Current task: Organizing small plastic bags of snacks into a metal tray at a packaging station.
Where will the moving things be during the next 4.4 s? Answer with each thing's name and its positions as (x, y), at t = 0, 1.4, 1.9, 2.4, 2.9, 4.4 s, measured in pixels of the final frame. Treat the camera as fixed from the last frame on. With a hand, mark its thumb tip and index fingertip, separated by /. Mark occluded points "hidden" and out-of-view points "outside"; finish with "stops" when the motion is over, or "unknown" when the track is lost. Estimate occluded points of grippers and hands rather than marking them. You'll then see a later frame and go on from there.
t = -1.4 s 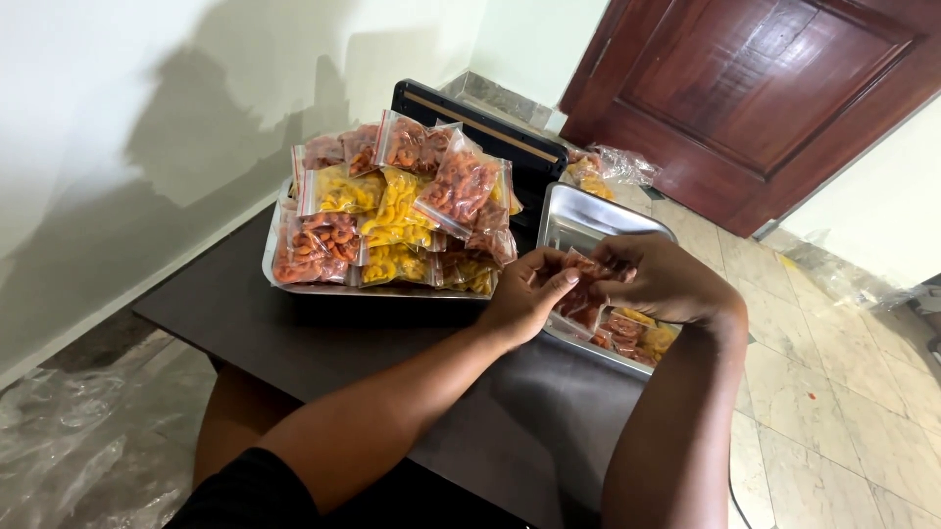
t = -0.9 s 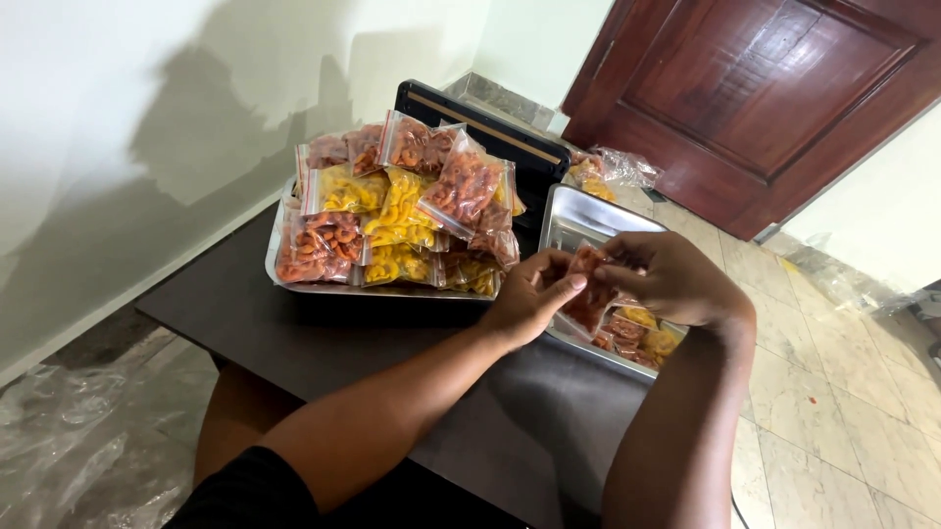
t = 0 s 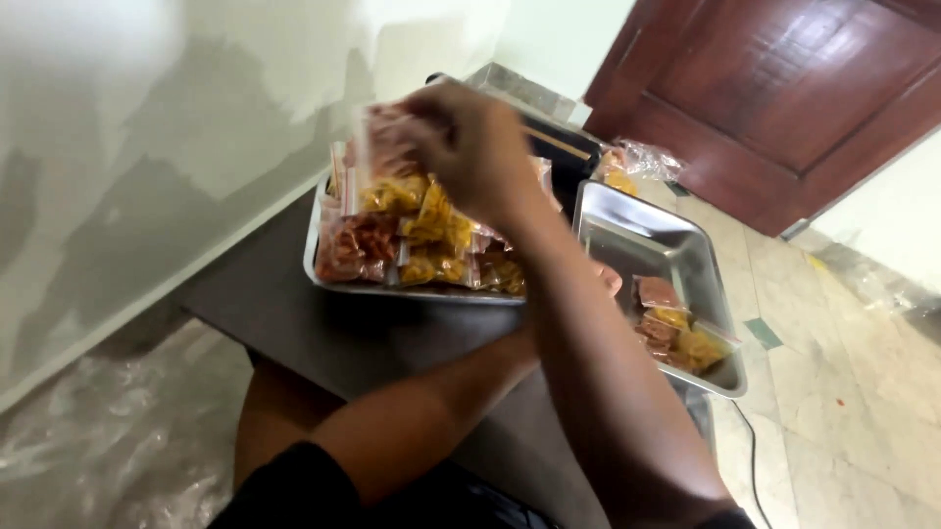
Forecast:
small zip bag of red snacks: (391, 143) (382, 177) stops
small zip bag of red snacks: (656, 292) (656, 292) (651, 302) (647, 295) (679, 258) (634, 280)
left hand: (597, 276)/(604, 268) (621, 368)/(608, 346) (617, 360)/(611, 355) (614, 360)/(607, 353) (622, 313)/(618, 304) (629, 304)/(623, 306)
right hand: (407, 125)/(398, 116) (649, 180)/(642, 195) (637, 312)/(640, 295) (636, 298)/(643, 301) (677, 272)/(659, 266) (643, 303)/(632, 261)

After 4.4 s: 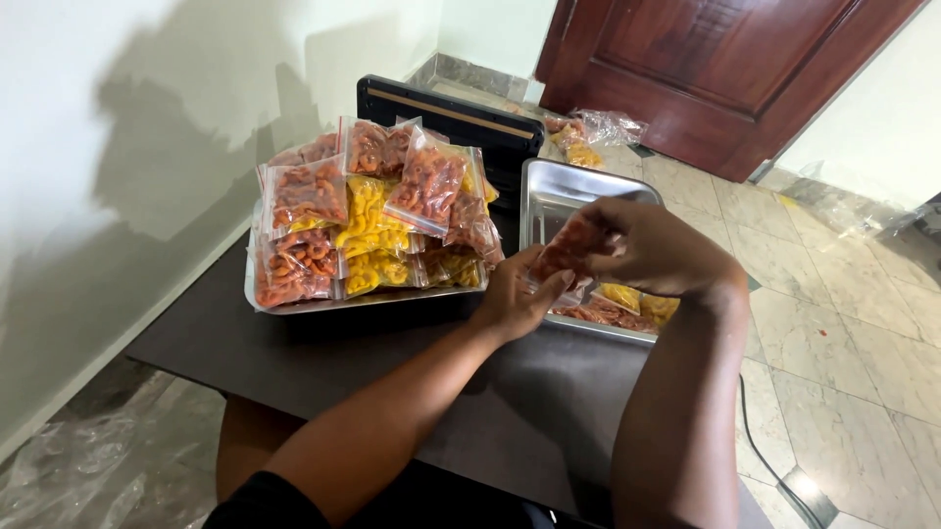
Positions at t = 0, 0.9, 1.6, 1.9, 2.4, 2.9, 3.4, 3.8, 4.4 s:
small zip bag of red snacks: (570, 250) (563, 251) (581, 253) (584, 256) (583, 251) (627, 166) (485, 99) (436, 148) (432, 144)
left hand: (573, 274)/(569, 277) (567, 265)/(568, 253) (581, 278)/(571, 249) (569, 275)/(567, 259) (569, 278)/(571, 250) (590, 342)/(588, 331) (587, 338)/(580, 337) (581, 332)/(590, 320) (585, 342)/(582, 325)
right hand: (581, 271)/(568, 232) (572, 254)/(576, 234) (592, 226)/(590, 223) (585, 261)/(588, 234) (603, 227)/(588, 221) (674, 148)/(667, 151) (501, 107)/(510, 105) (427, 166)/(447, 159) (480, 156)/(479, 119)

